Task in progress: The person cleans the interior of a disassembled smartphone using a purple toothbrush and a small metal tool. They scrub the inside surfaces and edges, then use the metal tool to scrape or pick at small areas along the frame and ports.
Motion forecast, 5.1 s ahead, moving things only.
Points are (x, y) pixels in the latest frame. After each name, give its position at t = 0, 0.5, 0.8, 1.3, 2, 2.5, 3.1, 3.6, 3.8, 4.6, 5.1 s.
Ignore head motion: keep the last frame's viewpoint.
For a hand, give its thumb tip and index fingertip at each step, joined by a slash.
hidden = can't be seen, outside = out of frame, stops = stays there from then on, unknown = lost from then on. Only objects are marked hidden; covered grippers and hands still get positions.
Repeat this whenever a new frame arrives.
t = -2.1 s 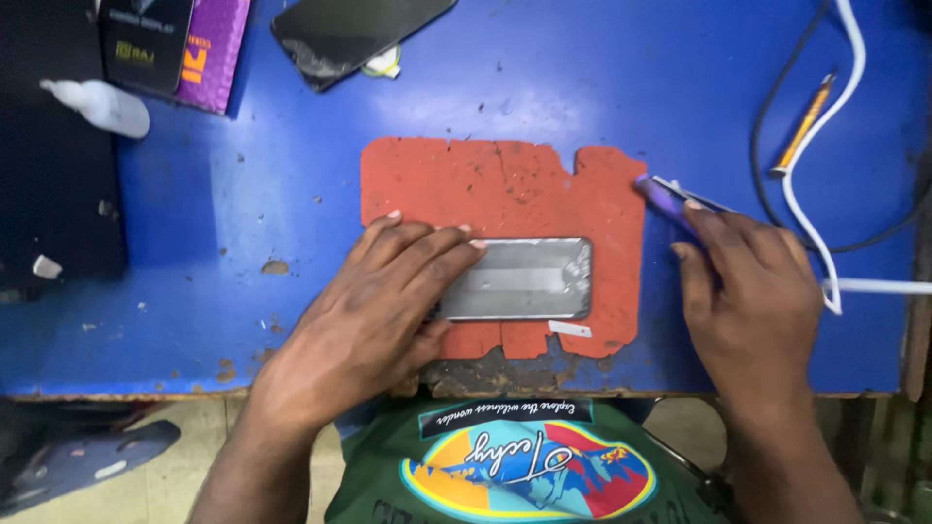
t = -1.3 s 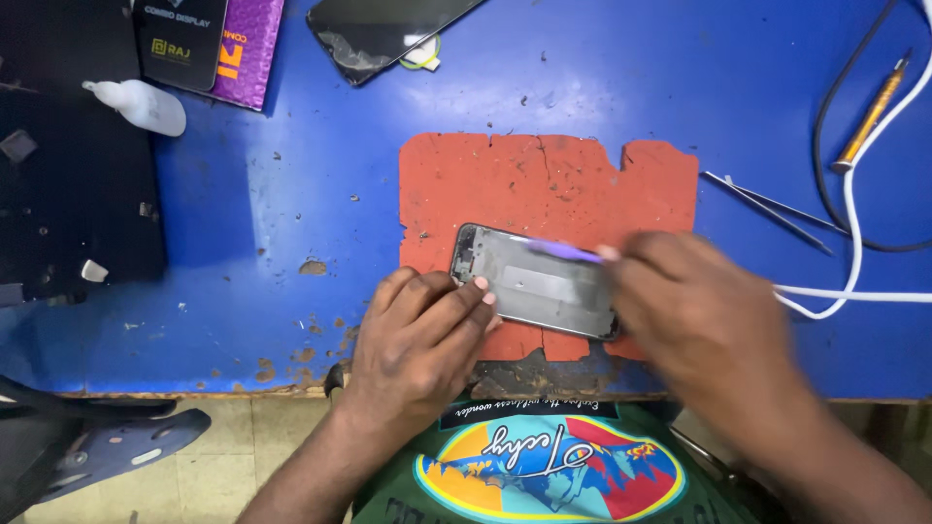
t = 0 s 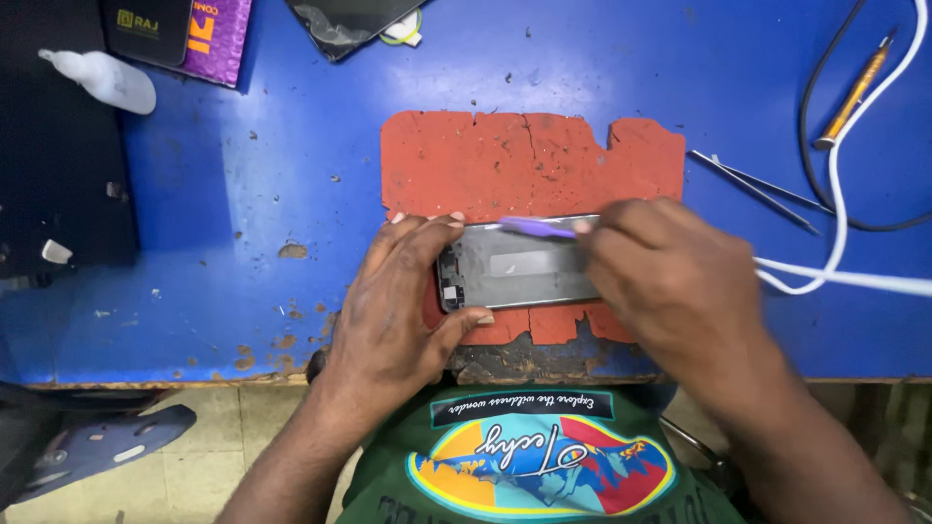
disassembled smartphone frame: (527, 263) (522, 268) (528, 267) (526, 255) (516, 239) (492, 231) (531, 260) (537, 260) stops
purple toothbrush: (565, 231) (537, 228) (722, 211) (742, 230) stops
small flat metal blade: (606, 316) (606, 316) (606, 316) (606, 316) (611, 260) (637, 252) (491, 263) (429, 253) stops
left hand: (485, 322)/(452, 226) (486, 322)/(449, 225) (486, 324)/(450, 228) (489, 313)/(447, 228) (486, 307)/(432, 228) (473, 302)/(407, 231) (469, 315)/(443, 283) (482, 327)/(443, 268) stops
right hand: (605, 262)/(603, 252) (579, 254)/(582, 249) (733, 219)/(745, 217) (641, 293)/(651, 284) (601, 267)/(617, 255) (650, 260)/(656, 259) (538, 258)/(529, 244) (485, 255)/(474, 238) stops

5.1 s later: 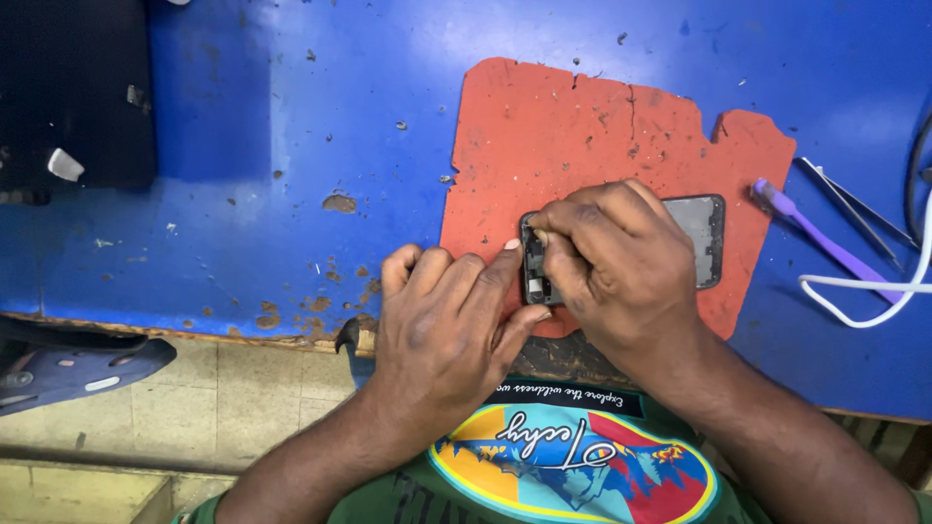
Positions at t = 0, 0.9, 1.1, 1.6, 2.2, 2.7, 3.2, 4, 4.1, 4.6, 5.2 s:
small flat metal blade: (537, 230) (552, 224) (560, 234) (554, 219) (555, 225) (553, 223) (551, 227) (555, 229) (551, 234) (547, 241) (546, 260)
left hand: (540, 317)/(513, 249) (537, 308)/(514, 205) (531, 309)/(526, 178) (537, 312)/(517, 159) (540, 309)/(517, 155) (542, 309)/(519, 159) (539, 309)/(519, 159) (540, 311)/(525, 157) (541, 313)/(525, 159) (535, 312)/(533, 164) (533, 309)/(531, 164)
right hand: (552, 235)/(546, 216) (566, 232)/(567, 215) (574, 245)/(569, 219) (570, 223)/(570, 210) (567, 233)/(568, 218) (567, 232)/(568, 217) (567, 234)/(565, 220) (569, 238)/(567, 223) (568, 245)/(567, 224) (564, 253)/(562, 237) (558, 265)/(556, 250)

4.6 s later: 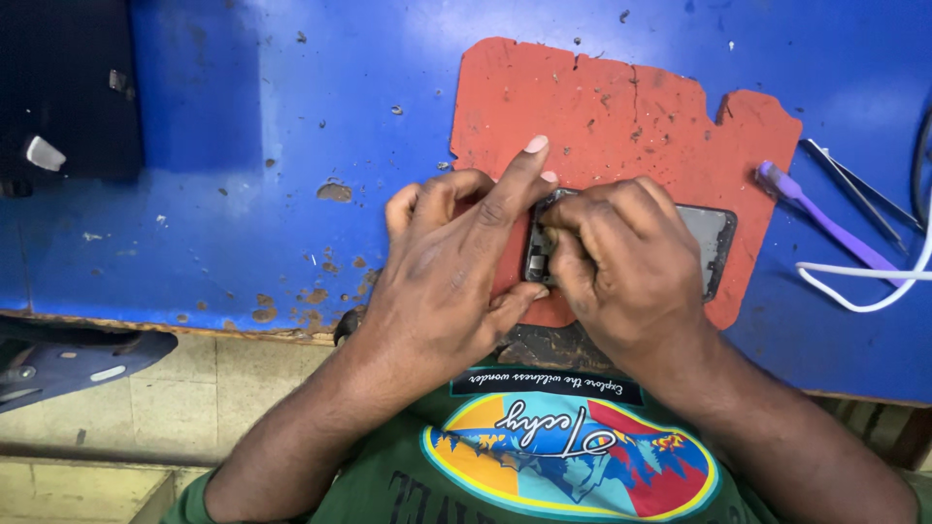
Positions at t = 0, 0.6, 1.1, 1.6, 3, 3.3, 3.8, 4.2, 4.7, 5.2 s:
small flat metal blade: (546, 227) (545, 247) (543, 257) (538, 274) (535, 269) (537, 268) (589, 228) (570, 212) (553, 226) (548, 257)
left hand: (533, 299)/(533, 145) (531, 296)/(531, 145) (531, 296)/(530, 145) (534, 297)/(529, 145) (515, 294)/(518, 153) (517, 291)/(522, 155) (518, 297)/(530, 153) (537, 302)/(532, 146) (534, 297)/(528, 143) (529, 301)/(534, 147)
right hand: (564, 239)/(562, 222) (557, 251)/(556, 236) (556, 262)/(555, 248) (549, 280)/(548, 264) (548, 278)/(550, 264) (550, 273)/(548, 256) (592, 234)/(593, 213) (580, 222)/(584, 203) (568, 241)/(565, 220) (560, 261)/(558, 242)

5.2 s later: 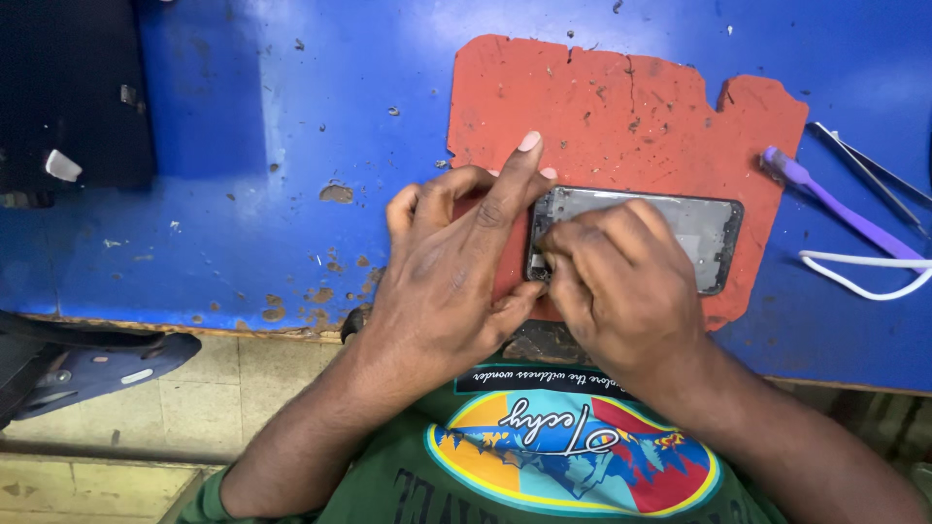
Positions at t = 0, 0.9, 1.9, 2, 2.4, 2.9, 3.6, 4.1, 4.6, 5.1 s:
disassembled smartphone frame: (633, 242) (627, 242) (631, 242) (631, 241) (629, 242) (630, 241) (631, 244) (631, 249) (675, 246) (675, 246)
small flat metal blade: (546, 252) (543, 268) (548, 248) (547, 251) (546, 262) (543, 273) (546, 279) (813, 230) (768, 253) (790, 228)
left hand: (530, 297)/(524, 143) (532, 295)/(521, 145) (535, 295)/(525, 143) (534, 296)/(525, 145) (535, 297)/(525, 145) (541, 294)/(523, 141) (529, 297)/(531, 148) (573, 284)/(562, 235) (667, 305)/(645, 292) (541, 178)/(552, 134)
right hand: (559, 256)/(555, 237) (554, 272)/(552, 260) (559, 254)/(559, 239) (561, 257)/(558, 242) (559, 268)/(556, 251) (556, 273)/(553, 259) (561, 296)/(555, 268) (820, 250)/(809, 261) (797, 262)/(766, 267) (785, 263)/(781, 222)

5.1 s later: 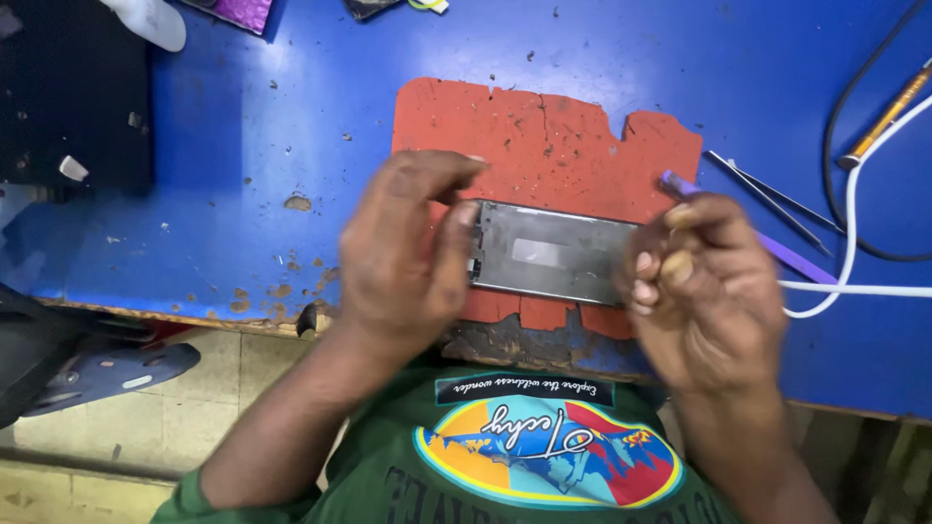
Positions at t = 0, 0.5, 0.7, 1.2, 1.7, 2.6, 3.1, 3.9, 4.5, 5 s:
disassembled smartphone frame: (561, 253) (543, 246) (548, 244) (543, 238) (546, 237) (550, 241) (547, 241) (541, 242) (528, 225) (532, 211)
small flat metal blade: (676, 237) (564, 237) (504, 230) (486, 227) (489, 211) (489, 219) (489, 218) (520, 219) (549, 239) (490, 279)
left hand: (469, 196)/(472, 160) (474, 303)/(496, 258) (471, 315)/(493, 266) (470, 315)/(489, 270) (474, 314)/(493, 265) (473, 321)/(487, 285) (473, 321)/(490, 287) (477, 309)/(493, 265) (505, 314)/(472, 206) (479, 313)/(492, 194)
right hand: (672, 267)/(670, 232) (587, 254)/(575, 230) (513, 229)/(514, 216) (498, 233)/(498, 215) (495, 216)/(501, 206) (498, 225)/(503, 218) (498, 226)/(506, 219) (534, 219)/(542, 210) (559, 248)/(555, 230) (500, 284)/(504, 271)

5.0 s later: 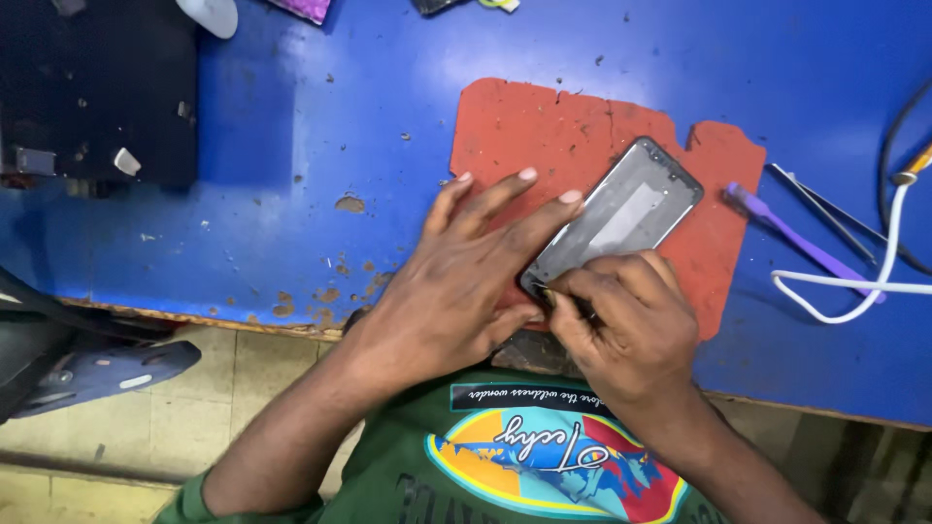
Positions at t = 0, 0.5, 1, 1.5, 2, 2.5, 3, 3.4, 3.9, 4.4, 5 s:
left hand: (533, 323)/(566, 204) (534, 314)/(559, 188) (531, 310)/(559, 193) (529, 311)/(562, 200) (531, 314)/(562, 205) (533, 319)/(565, 208) (533, 315)/(564, 203) (535, 317)/(563, 202) (534, 315)/(565, 206) (545, 320)/(565, 202) (531, 311)/(554, 186)

